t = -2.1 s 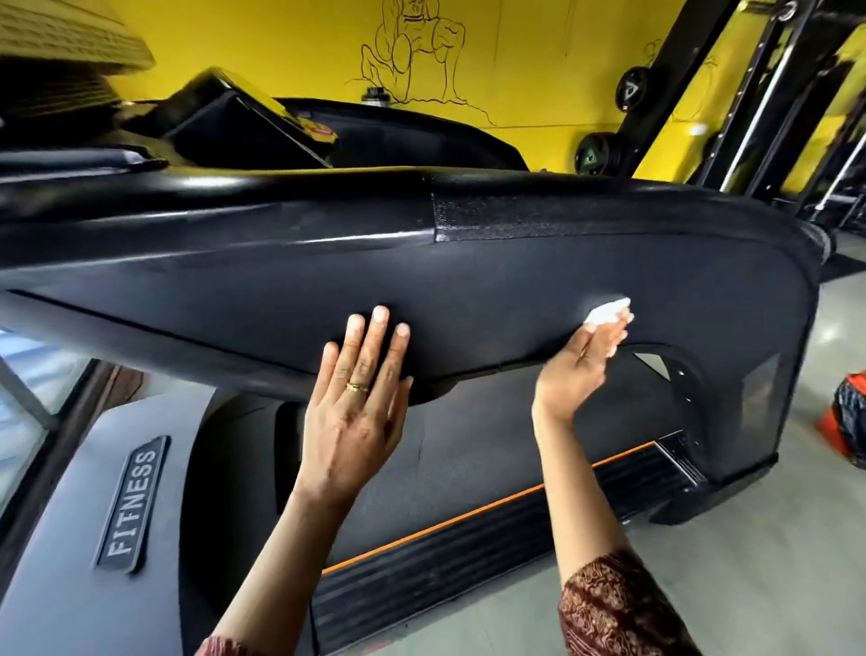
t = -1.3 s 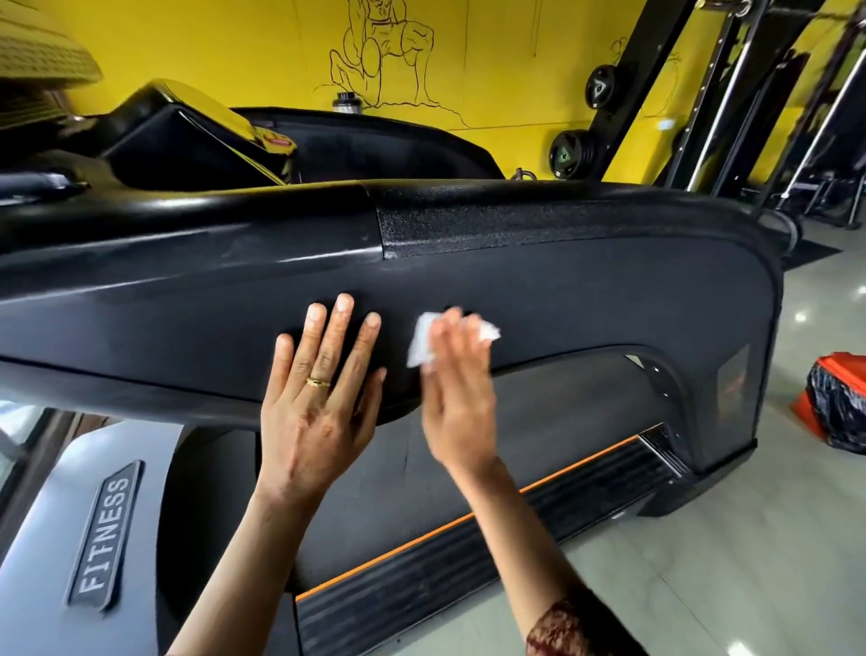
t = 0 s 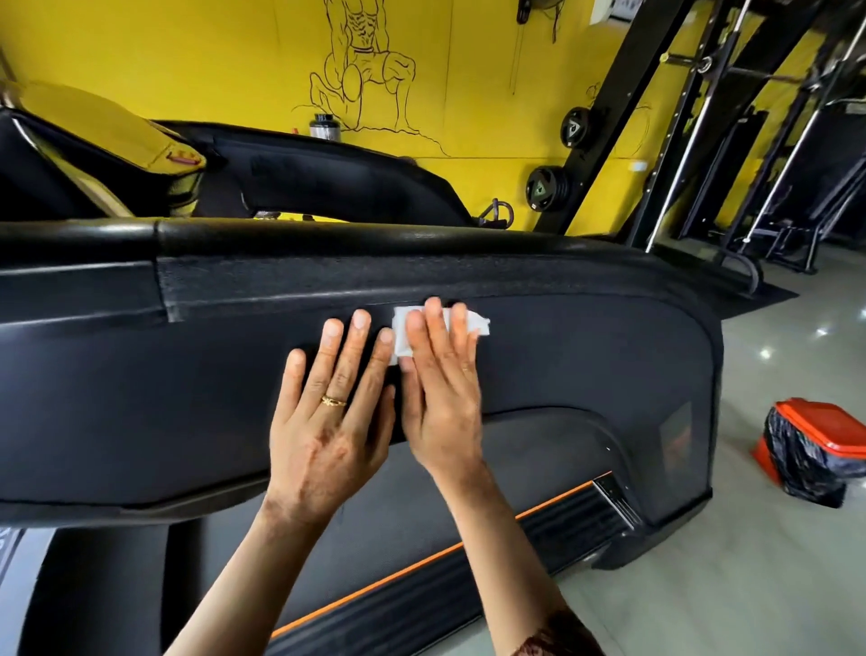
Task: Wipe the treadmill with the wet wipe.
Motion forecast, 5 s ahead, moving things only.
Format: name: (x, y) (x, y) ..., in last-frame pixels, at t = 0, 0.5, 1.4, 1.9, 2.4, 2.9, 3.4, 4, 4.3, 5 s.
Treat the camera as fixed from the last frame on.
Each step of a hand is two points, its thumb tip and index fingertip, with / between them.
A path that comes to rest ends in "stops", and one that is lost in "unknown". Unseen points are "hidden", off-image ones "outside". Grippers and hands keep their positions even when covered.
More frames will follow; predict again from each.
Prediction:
white wet wipe: (433, 329) (496, 322) (496, 392) (511, 400) (566, 333) (581, 311) (494, 252) (479, 248) (304, 251) (610, 240)
left hand: (382, 374)/(375, 323) (443, 357)/(442, 308) (443, 398)/(453, 352) (418, 418)/(422, 373) (481, 383)/(488, 340) (492, 333)/(483, 279) (420, 288)/(384, 237) (306, 287)/(259, 234) (288, 282)/(238, 232) (527, 260)/(499, 231)
right hand: (426, 351)/(441, 305) (476, 342)/(482, 301) (504, 405)/(493, 373) (506, 415)/(495, 384) (566, 350)/(566, 319) (571, 325)/(579, 296) (509, 266)/(497, 233) (452, 267)/(437, 223) (322, 254)/(288, 229) (641, 242)/(610, 241)

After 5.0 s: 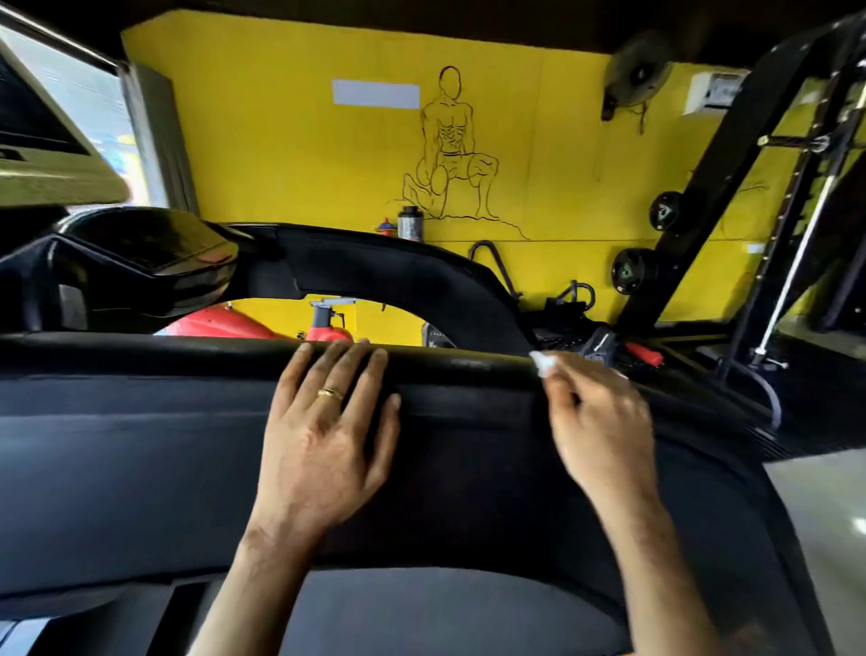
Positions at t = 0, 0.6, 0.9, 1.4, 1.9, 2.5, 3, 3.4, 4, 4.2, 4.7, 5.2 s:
white wet wipe: (545, 363) (684, 421) (659, 394) (736, 433) (763, 486) (779, 510) (720, 456) (658, 439) (496, 433) (532, 416) (387, 465) (404, 531)
left hand: (392, 388)/(378, 352) (529, 404)/(514, 367) (585, 403)/(566, 369) (698, 430)/(680, 402) (742, 448)/(728, 419) (741, 448)/(730, 419) (693, 442)/(686, 414) (591, 430)/(593, 394) (387, 474)/(390, 424) (340, 481)/(335, 428) (301, 519)/(296, 468) (339, 530)/(342, 485)
right hand: (575, 370)/(553, 362) (655, 426)/(652, 397) (677, 398)/(649, 386) (758, 448)/(722, 436) (772, 494)/(748, 474) (769, 513)/(780, 499) (707, 473)/(708, 443) (641, 460)/(640, 425) (509, 452)/(525, 413) (466, 429)/(487, 392) (357, 492)/(372, 442) (404, 559)/(406, 515)

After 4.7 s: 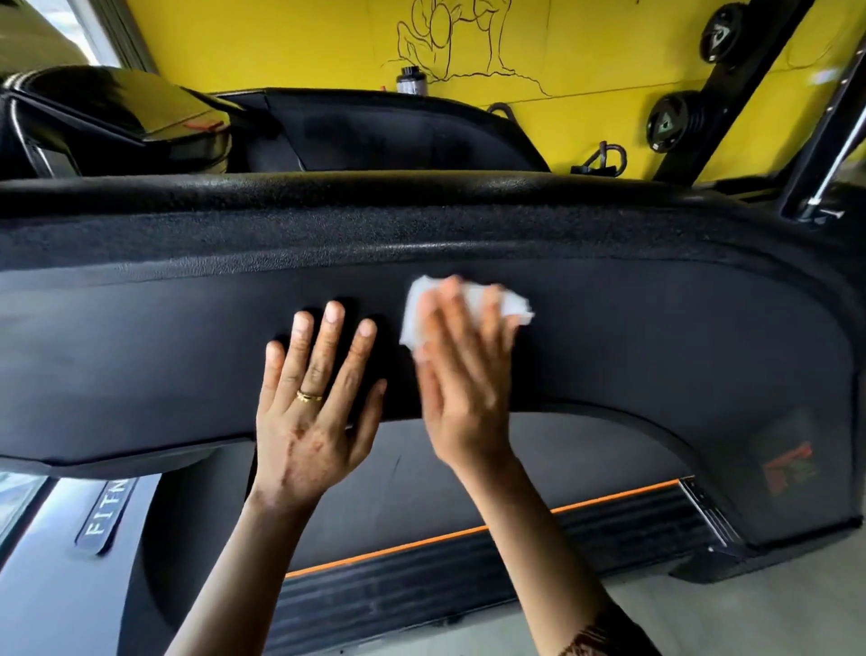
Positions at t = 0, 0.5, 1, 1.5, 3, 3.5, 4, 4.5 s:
white wet wipe: (460, 310) (479, 379) (548, 345) (632, 303) (711, 336) (674, 369) (668, 424) (683, 434)
left hand: (374, 372)/(363, 316) (412, 382)/(411, 336) (474, 381)/(478, 336) (511, 368)/(523, 322) (589, 361)/(605, 312) (613, 372)/(632, 324) (665, 367)/(693, 321) (695, 377)/(724, 340)
right hand: (430, 339)/(439, 287) (480, 405)/(480, 363) (518, 366)/(522, 318) (642, 326)/(683, 290) (688, 357)/(708, 325) (668, 399)/(654, 373) (674, 432)/(654, 412) (693, 435)/(677, 415)

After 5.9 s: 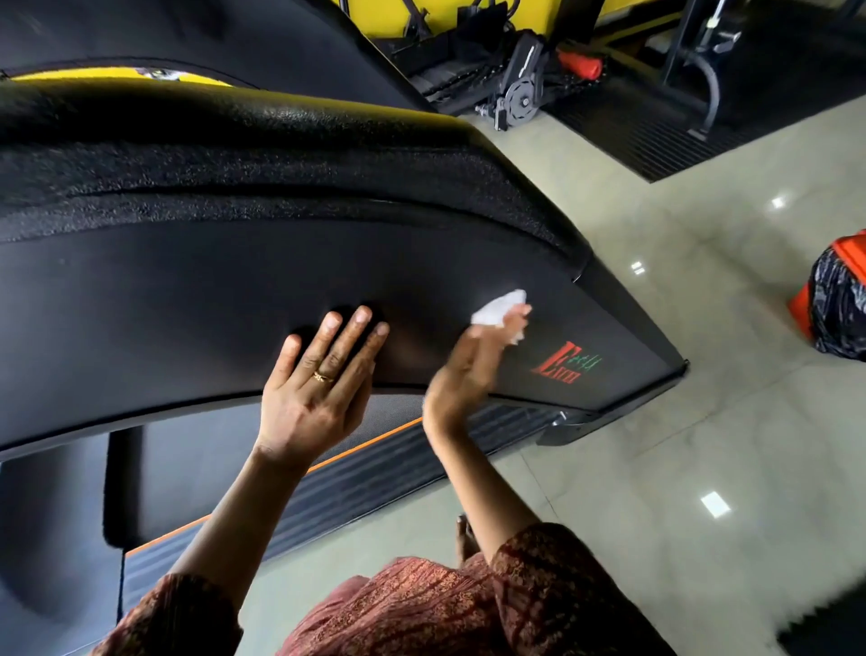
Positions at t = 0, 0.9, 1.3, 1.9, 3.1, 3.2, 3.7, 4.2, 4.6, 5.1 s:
white wet wipe: (499, 312) (347, 370) (301, 373) (743, 355) outside outside outside outside outside outside
left hand: (362, 357)/(374, 321) (206, 407)/(212, 365) (187, 426)/(179, 365) (615, 309)/(643, 266) outside outside outside outside outside outside
right hand: (457, 334)/(493, 306) (314, 384)/(356, 365) (312, 386)/(288, 378) (744, 365)/(747, 367) outside outside outside outside outside outside

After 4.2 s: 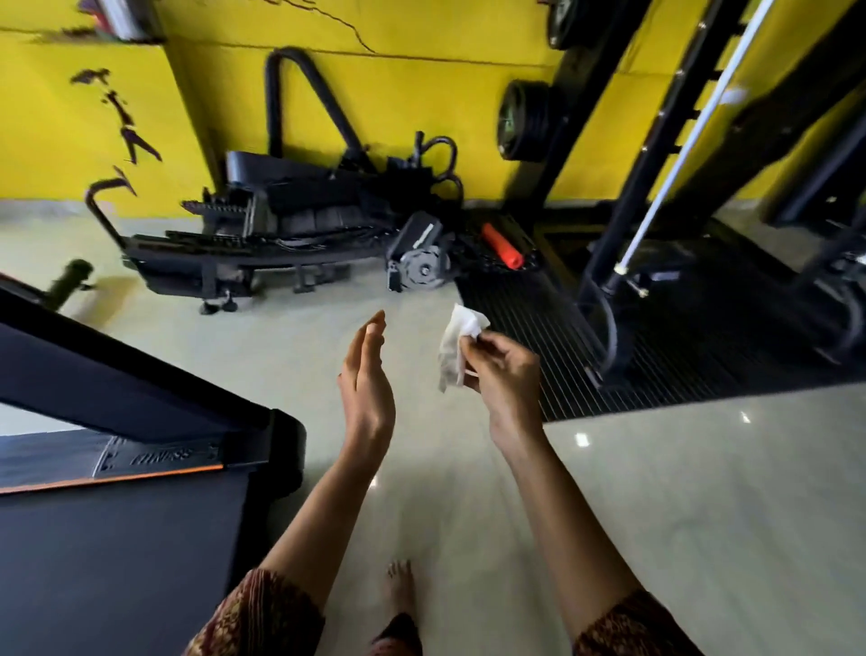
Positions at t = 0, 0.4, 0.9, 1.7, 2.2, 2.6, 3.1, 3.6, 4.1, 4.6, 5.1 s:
white wet wipe: (459, 345) (392, 201) (282, 125) outside outside outside outside outside outside outside outside
left hand: (374, 319)/(386, 301) (341, 173)/(345, 171) (244, 108)/(240, 108) outside outside outside outside outside outside outside outside
right hand: (457, 332)/(455, 326) (391, 195)/(386, 191) (281, 121)/(281, 119) outside outside outside outside outside outside outside outside

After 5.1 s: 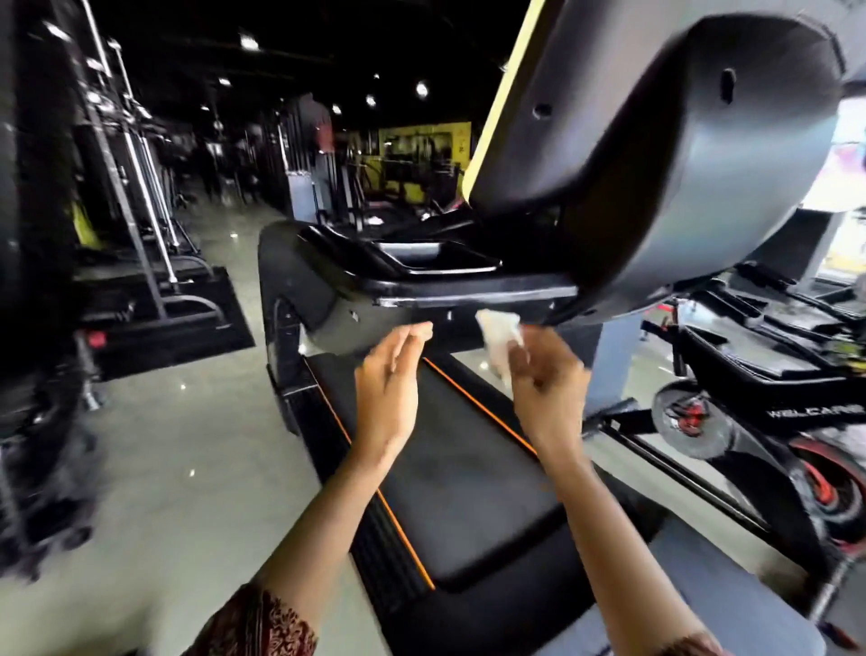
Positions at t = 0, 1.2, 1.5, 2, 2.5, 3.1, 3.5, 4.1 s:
white wet wipe: (499, 339) (528, 256) (535, 266) (497, 283) (561, 284) (414, 280) (355, 271) (385, 289)
left hand: (421, 335)/(439, 328) (429, 284)/(422, 265) (428, 284)/(421, 264) (427, 283)/(421, 265) (427, 283)/(420, 263) (361, 275)/(360, 252) (327, 275)/(341, 250) (332, 278)/(344, 251)
right hand: (515, 346)/(508, 335) (506, 252)/(500, 262) (509, 262)/(504, 270) (479, 300)/(487, 268) (528, 294)/(540, 269) (404, 295)/(407, 272) (332, 286)/(344, 266) (380, 296)/(403, 276)

